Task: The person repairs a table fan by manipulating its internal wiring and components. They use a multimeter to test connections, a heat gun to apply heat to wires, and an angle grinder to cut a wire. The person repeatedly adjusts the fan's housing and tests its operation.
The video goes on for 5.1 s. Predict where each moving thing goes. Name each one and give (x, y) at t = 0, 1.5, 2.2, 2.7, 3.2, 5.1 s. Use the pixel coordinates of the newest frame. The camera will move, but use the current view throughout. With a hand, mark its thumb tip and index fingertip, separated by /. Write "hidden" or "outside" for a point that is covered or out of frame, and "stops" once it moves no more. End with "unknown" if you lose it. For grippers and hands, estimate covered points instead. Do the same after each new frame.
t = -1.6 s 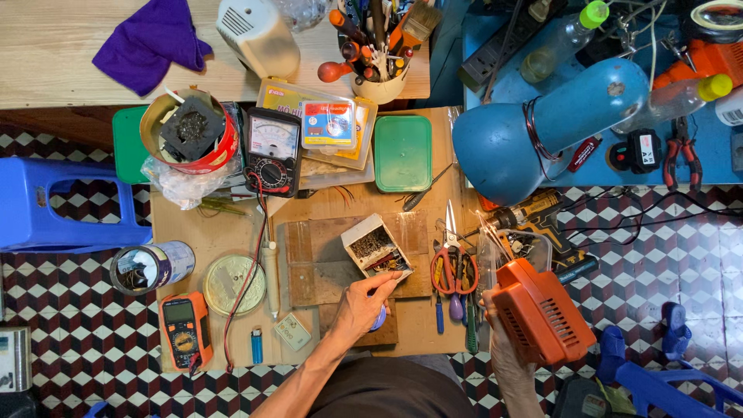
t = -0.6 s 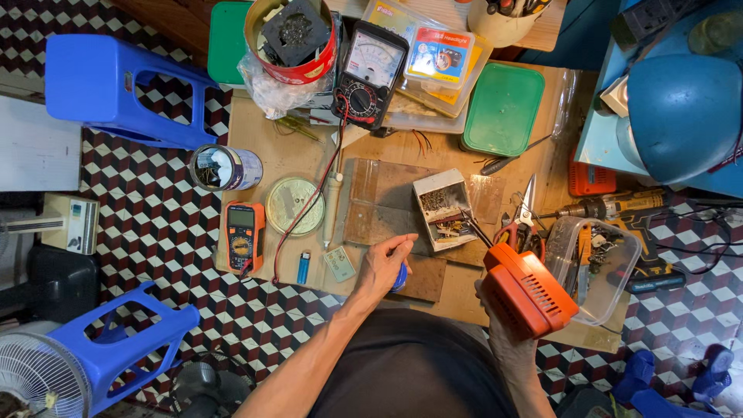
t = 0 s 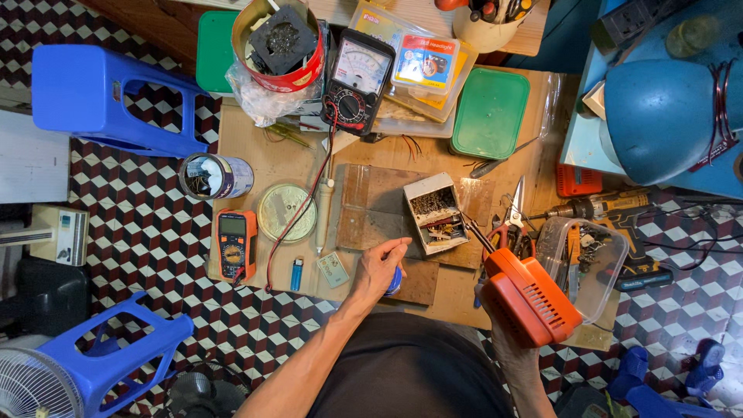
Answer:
orange soldering gun: (528, 297) (494, 271) (502, 270) (541, 294) (637, 335) outside
blue solder wire spool: (394, 280) (390, 282) (392, 284) (386, 292) (373, 294) hidden
left hand: (404, 247)/(408, 241) (399, 248)/(404, 243) (399, 254)/(405, 244) (399, 263)/(405, 254) (392, 266)/(394, 259) unknown
right hand: (487, 304)/(489, 290) (505, 253)/(480, 246) (513, 254)/(489, 245) (548, 287)/(520, 282) (604, 330)/(589, 322) outside

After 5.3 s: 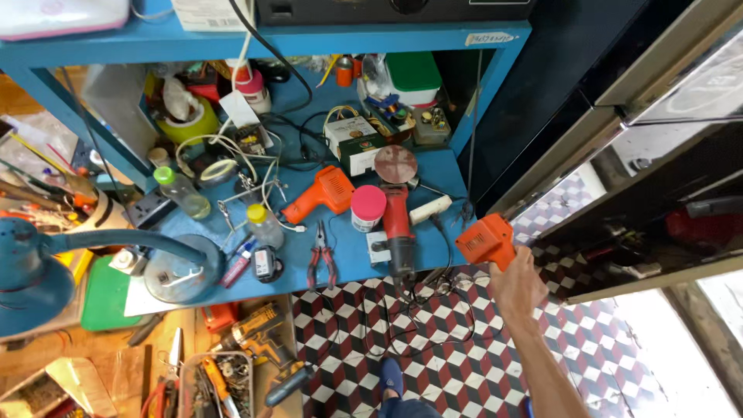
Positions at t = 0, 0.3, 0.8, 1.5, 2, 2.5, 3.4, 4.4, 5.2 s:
orange soldering gun: (489, 243) (468, 226) (443, 198) (452, 193) stops
blue solder wire spool: hidden hidden hidden (362, 367) (341, 358) (315, 311) (305, 231) stops
left hand: (311, 386)/(317, 378) (326, 372)/(330, 364) (322, 368)/(323, 358) (340, 338)/(349, 329) (287, 336)/(301, 324) outside (258, 317)/(245, 308) (298, 345)/(268, 338) (349, 359)/(333, 348)
right hand: (491, 264)/(517, 251) (475, 247)/(494, 233) (446, 215)/(461, 201) (406, 295)/(403, 287) (338, 352)/(330, 339) (312, 300)/(315, 292) (340, 323)/(348, 303) (381, 224)/(400, 211) (368, 217)/(389, 206)

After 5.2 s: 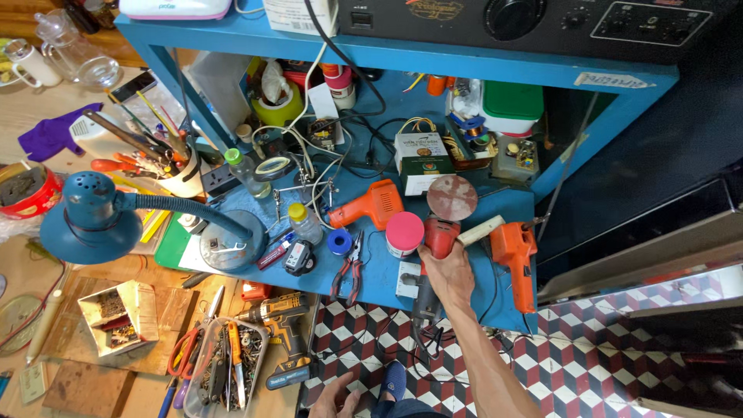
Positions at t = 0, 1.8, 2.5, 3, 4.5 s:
red angle grinder: (439, 246) outside outside outside outside
left hand: (360, 383)/(349, 364) outside outside outside outside
right hand: (419, 248)/(447, 240) outside outside outside outside

